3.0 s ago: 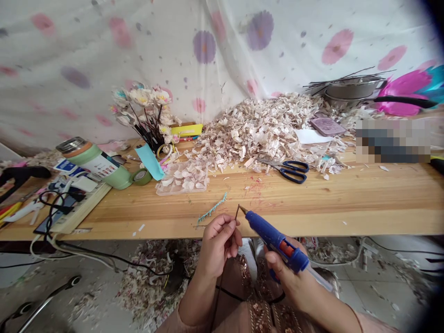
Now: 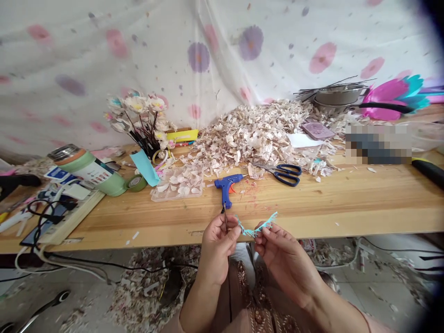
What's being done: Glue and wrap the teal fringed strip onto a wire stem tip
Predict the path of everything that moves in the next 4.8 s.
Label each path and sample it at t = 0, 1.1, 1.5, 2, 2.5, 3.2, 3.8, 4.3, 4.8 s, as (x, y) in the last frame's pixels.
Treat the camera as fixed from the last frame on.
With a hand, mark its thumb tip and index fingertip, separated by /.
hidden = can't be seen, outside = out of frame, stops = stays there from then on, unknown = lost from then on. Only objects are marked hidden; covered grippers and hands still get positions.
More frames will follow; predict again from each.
thin dark wire stem: (227, 231) (229, 243) (231, 241) (239, 241) (235, 241) (232, 240) (235, 242) (242, 238) (245, 241)
teal fringed strip: (257, 229) (249, 244) (260, 236) (257, 227) (254, 224) (251, 238) (248, 241) (253, 234) (251, 231)
left hand: (243, 225)/(235, 221) (247, 236)/(247, 242) (234, 228)/(245, 235) (245, 231)/(248, 244) (238, 230)/(243, 232) (244, 238)/(240, 239) (247, 241)/(246, 247) (247, 233)/(250, 243) (250, 234)/(253, 246)
right hand: (262, 227)/(264, 231) (248, 240)/(250, 253) (253, 232)/(255, 242) (250, 223)/(251, 234) (261, 227)/(254, 231) (252, 255)/(250, 234) (249, 240)/(252, 247) (255, 228)/(256, 240) (256, 230)/(257, 238)

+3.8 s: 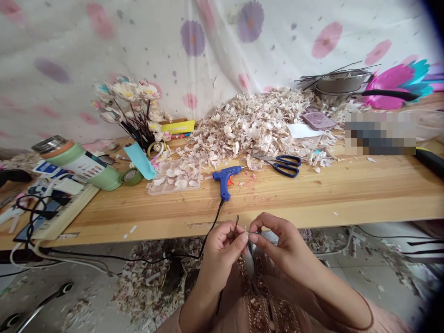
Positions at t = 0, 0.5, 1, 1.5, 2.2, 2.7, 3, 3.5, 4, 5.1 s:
thin dark wire stem: (234, 234) (242, 230) (245, 233) (245, 236) (243, 239) (240, 238) (241, 238) hidden hidden hidden
teal fringed strip: (248, 232) (253, 225) (251, 223) (251, 224) (249, 226) (249, 227) (251, 229) (258, 239) (264, 298) (252, 226)
left hand: (247, 233)/(246, 238) (246, 225)/(250, 235) (250, 226)/(253, 237) (248, 226)/(248, 245) (245, 225)/(245, 245) (244, 229)/(241, 250) (244, 231)/(240, 254) (258, 248)/(247, 268) (256, 236)/(247, 258) (244, 229)/(244, 244)
right hand: (249, 232)/(252, 238) (255, 220)/(256, 231) (256, 222)/(257, 230) (255, 224)/(255, 232) (252, 224)/(254, 233) (251, 227)/(252, 230) (252, 228)/(252, 232) (257, 228)/(251, 235) (252, 252)/(246, 252) (256, 226)/(258, 233)

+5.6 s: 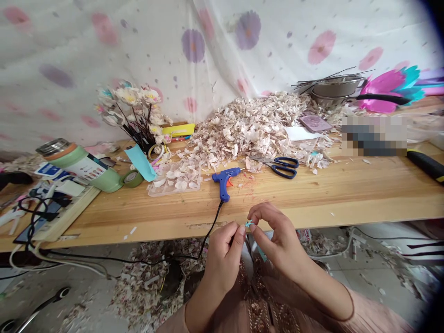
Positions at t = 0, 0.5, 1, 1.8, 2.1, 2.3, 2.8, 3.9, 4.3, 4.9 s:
thin dark wire stem: (243, 236) (243, 235) (244, 231) (247, 227) (247, 227) (247, 228) (249, 228) (239, 228) (235, 226) (239, 228)
teal fringed strip: (248, 226) (247, 226) (252, 228) (256, 218) (257, 218) (256, 218) (256, 216) (250, 221) (248, 220) (246, 218)
left hand: (244, 226)/(238, 249) (241, 227)/(240, 248) (243, 229)/(244, 254) (249, 229)/(247, 239) (248, 228)/(249, 241) (248, 229)/(250, 243) (248, 228)/(253, 245) (240, 231)/(235, 214) (237, 229)/(238, 219) (239, 231)/(242, 221)
right hand: (252, 225)/(255, 230) (251, 227)/(252, 232) (248, 229)/(247, 230) (251, 219)/(253, 222) (252, 219)/(252, 221) (252, 218)/(253, 221) (253, 218)/(256, 221) (264, 207)/(258, 210) (268, 204)/(263, 208) (246, 217)/(249, 224)

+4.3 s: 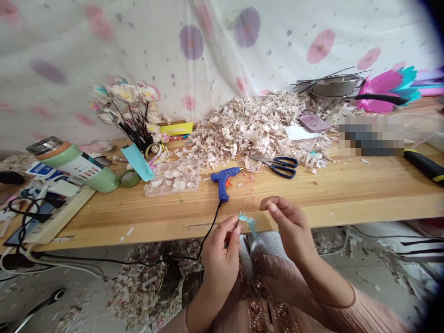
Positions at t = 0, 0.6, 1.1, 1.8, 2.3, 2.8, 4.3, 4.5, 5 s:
left hand: (236, 229)/(238, 220) (239, 232)/(242, 222) (242, 229)/(240, 223) (241, 230)/(239, 226) (241, 227)/(245, 230) (241, 227)/(246, 231) (238, 228)/(243, 219) stops
right hand: (269, 204)/(263, 209) (247, 218)/(249, 224) (246, 218)/(249, 224) (245, 220)/(247, 224) (244, 221)/(246, 222) (244, 222)/(246, 225) (247, 217)/(247, 222) (243, 223)/(245, 220) (247, 218)/(251, 226)

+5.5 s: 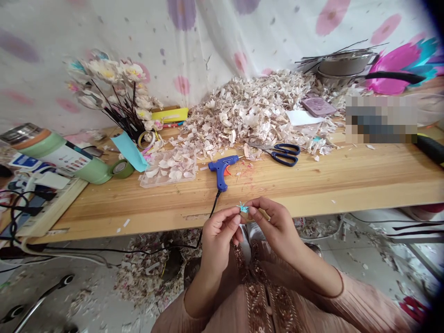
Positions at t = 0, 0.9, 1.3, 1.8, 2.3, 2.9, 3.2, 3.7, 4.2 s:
left hand: (240, 216)/(240, 211) (241, 217)/(241, 218) (243, 219)/(244, 218) (242, 225)/(247, 215) (240, 220)/(244, 209) stops

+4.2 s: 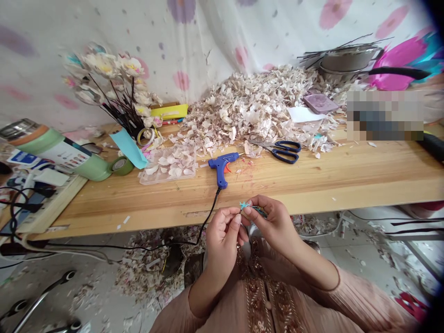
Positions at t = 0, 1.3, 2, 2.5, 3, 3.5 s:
thin dark wire stem: (240, 214) (240, 213) (242, 214) (243, 216) (245, 282) outside
teal fringed strip: (246, 206) (243, 206) (247, 206) (250, 208) (265, 273) outside
left hand: (240, 215)/(240, 214) (240, 218)/(238, 208) (242, 218)/(244, 210) (242, 217)/(246, 215) (258, 286)/(245, 269) outside
right hand: (244, 207)/(246, 215) (246, 203)/(245, 215) (243, 208)/(245, 214) (250, 210)/(254, 225) (263, 299)/(260, 290) unknown

